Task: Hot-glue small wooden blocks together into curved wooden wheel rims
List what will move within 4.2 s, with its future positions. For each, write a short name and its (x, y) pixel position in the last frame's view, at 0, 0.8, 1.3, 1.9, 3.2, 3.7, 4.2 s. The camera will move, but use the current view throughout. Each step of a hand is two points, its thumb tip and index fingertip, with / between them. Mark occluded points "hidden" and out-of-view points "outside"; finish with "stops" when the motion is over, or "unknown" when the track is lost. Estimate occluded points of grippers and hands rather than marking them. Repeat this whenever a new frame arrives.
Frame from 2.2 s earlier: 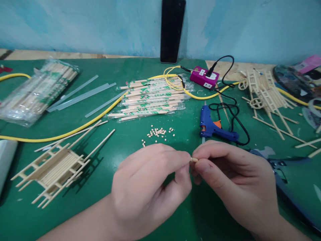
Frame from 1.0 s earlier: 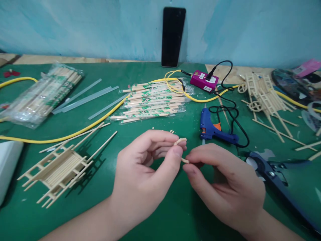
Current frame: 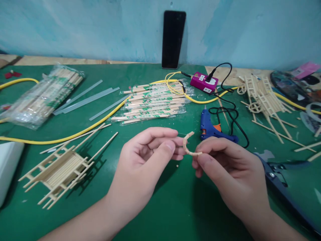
curved wooden wheel rim: (185, 147) (202, 128) (201, 127) (195, 147) (204, 170) (209, 163) (209, 163)
left hand: (176, 136)/(180, 134) (162, 132)/(166, 138) (161, 138)/(146, 163) (176, 141)/(175, 135) (184, 151)/(187, 155) (194, 166)/(186, 167) (201, 154)/(188, 168)
right hand: (198, 152)/(198, 159) (210, 134)/(211, 138) (209, 133)/(210, 136) (200, 144)/(200, 149) (198, 160)/(200, 165) (200, 155)/(202, 161) (202, 156)/(202, 160)

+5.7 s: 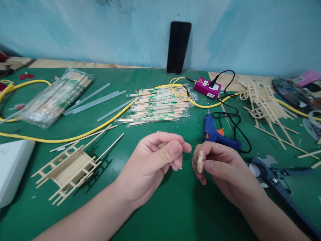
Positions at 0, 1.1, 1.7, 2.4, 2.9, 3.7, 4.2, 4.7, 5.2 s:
curved wooden wheel rim: (200, 163) (204, 160) (202, 159) (202, 163) (192, 161) (195, 160) (192, 154) (192, 151) (205, 162)
left hand: (187, 139)/(183, 141) (189, 136)/(202, 150) (211, 159)/(197, 161) (217, 164)/(199, 165) (183, 135)/(183, 154) (177, 127)/(167, 170) (185, 133)/(184, 146) (193, 145)/(194, 156) (200, 163)/(202, 168)
right hand: (197, 163)/(201, 167) (199, 159)/(202, 163) (199, 158)/(201, 162) (200, 159)/(200, 164) (201, 159)/(202, 165) (204, 158)/(203, 164) (202, 153)/(202, 161) (194, 160)/(198, 167) (208, 165)/(206, 162)

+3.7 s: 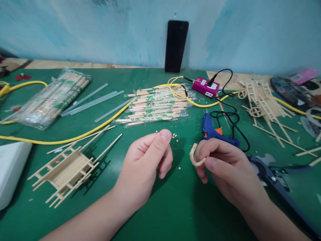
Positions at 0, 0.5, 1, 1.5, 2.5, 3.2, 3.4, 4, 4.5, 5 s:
curved wooden wheel rim: (193, 160) (190, 154) (190, 151) (203, 162) (202, 163) (201, 164) (201, 164) (187, 150) (202, 163) (205, 160)
left hand: (174, 127)/(164, 171) (183, 133)/(181, 146) (190, 145)/(192, 156) (197, 163)/(200, 168) (198, 162)/(200, 166) (196, 164)/(201, 168) (196, 164)/(200, 168) (190, 140)/(191, 149) (200, 159)/(208, 161) (196, 161)/(211, 160)
right hand: (202, 158)/(201, 164) (200, 153)/(200, 160) (192, 159)/(196, 167) (206, 165)/(204, 162) (207, 165)/(205, 166) (208, 165)/(204, 167) (208, 164)/(204, 168) (202, 158)/(203, 145) (212, 171)/(211, 173) (210, 167)/(214, 165)

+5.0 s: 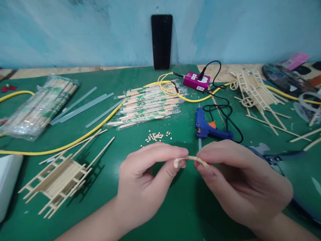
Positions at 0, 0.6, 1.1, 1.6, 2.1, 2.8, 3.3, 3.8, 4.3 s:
curved wooden wheel rim: (191, 158) (187, 155) (196, 152) (193, 153) (192, 152) (187, 159) (195, 156) (198, 151) (200, 149)
left hand: (184, 159)/(195, 157) (183, 159)/(189, 156) (177, 144)/(177, 149) (169, 138)/(156, 155) (184, 150)/(184, 142) (183, 146)/(178, 159) (167, 130)/(165, 148) (167, 136)/(171, 129) (178, 144)/(177, 134)
right hand: (198, 164)/(197, 163) (192, 158)/(190, 156) (196, 148)/(195, 156) (193, 146)/(194, 153) (192, 147)/(194, 153) (185, 153)/(189, 160) (188, 153)/(194, 161) (191, 149)/(196, 156) (194, 147)/(197, 153)

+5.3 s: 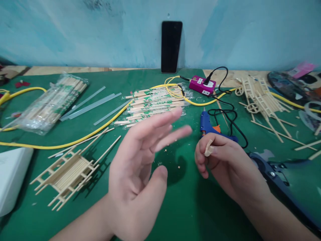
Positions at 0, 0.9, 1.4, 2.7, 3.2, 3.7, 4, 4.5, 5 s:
curved wooden wheel rim: (208, 149) (197, 151) (194, 157) (197, 162) (198, 165) (198, 166) (199, 167) stops
left hand: (176, 155)/(176, 118) (186, 149)/(188, 143) (187, 151)/(188, 151) (205, 169)/(192, 167) (202, 169)/(193, 162) (192, 158)/(191, 162) (195, 164)/(193, 162) (193, 169)/(194, 166) (192, 169)/(194, 164)
right hand: (201, 149)/(205, 154) (200, 150)/(200, 155) (197, 160)/(197, 162) (200, 159)/(199, 164) (201, 167)/(201, 170) (203, 166)/(200, 171) (203, 168)/(202, 171) (203, 170)/(199, 174) (204, 170)/(201, 172)

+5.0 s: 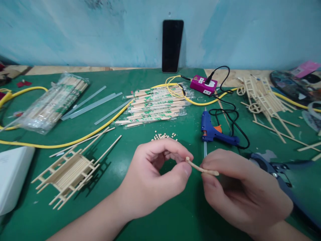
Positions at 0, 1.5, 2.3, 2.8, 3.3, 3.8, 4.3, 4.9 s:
curved wooden wheel rim: (201, 169) (201, 172) (203, 171) (206, 171) (206, 171) (205, 171) (200, 177) (199, 178)
left hand: (194, 169)/(196, 164) (195, 163)/(199, 164) (199, 167)/(199, 165) (203, 178)/(200, 166) (206, 182)/(203, 169) (199, 172)/(202, 164) (200, 168)/(206, 164) (207, 179)/(207, 166)
right hand: (205, 171)/(202, 173) (205, 169)/(200, 174) (203, 170)/(203, 173) (206, 170)/(205, 174) (206, 171)/(206, 174) (205, 169)/(206, 174) (202, 176)/(199, 184) (202, 177)/(198, 184)

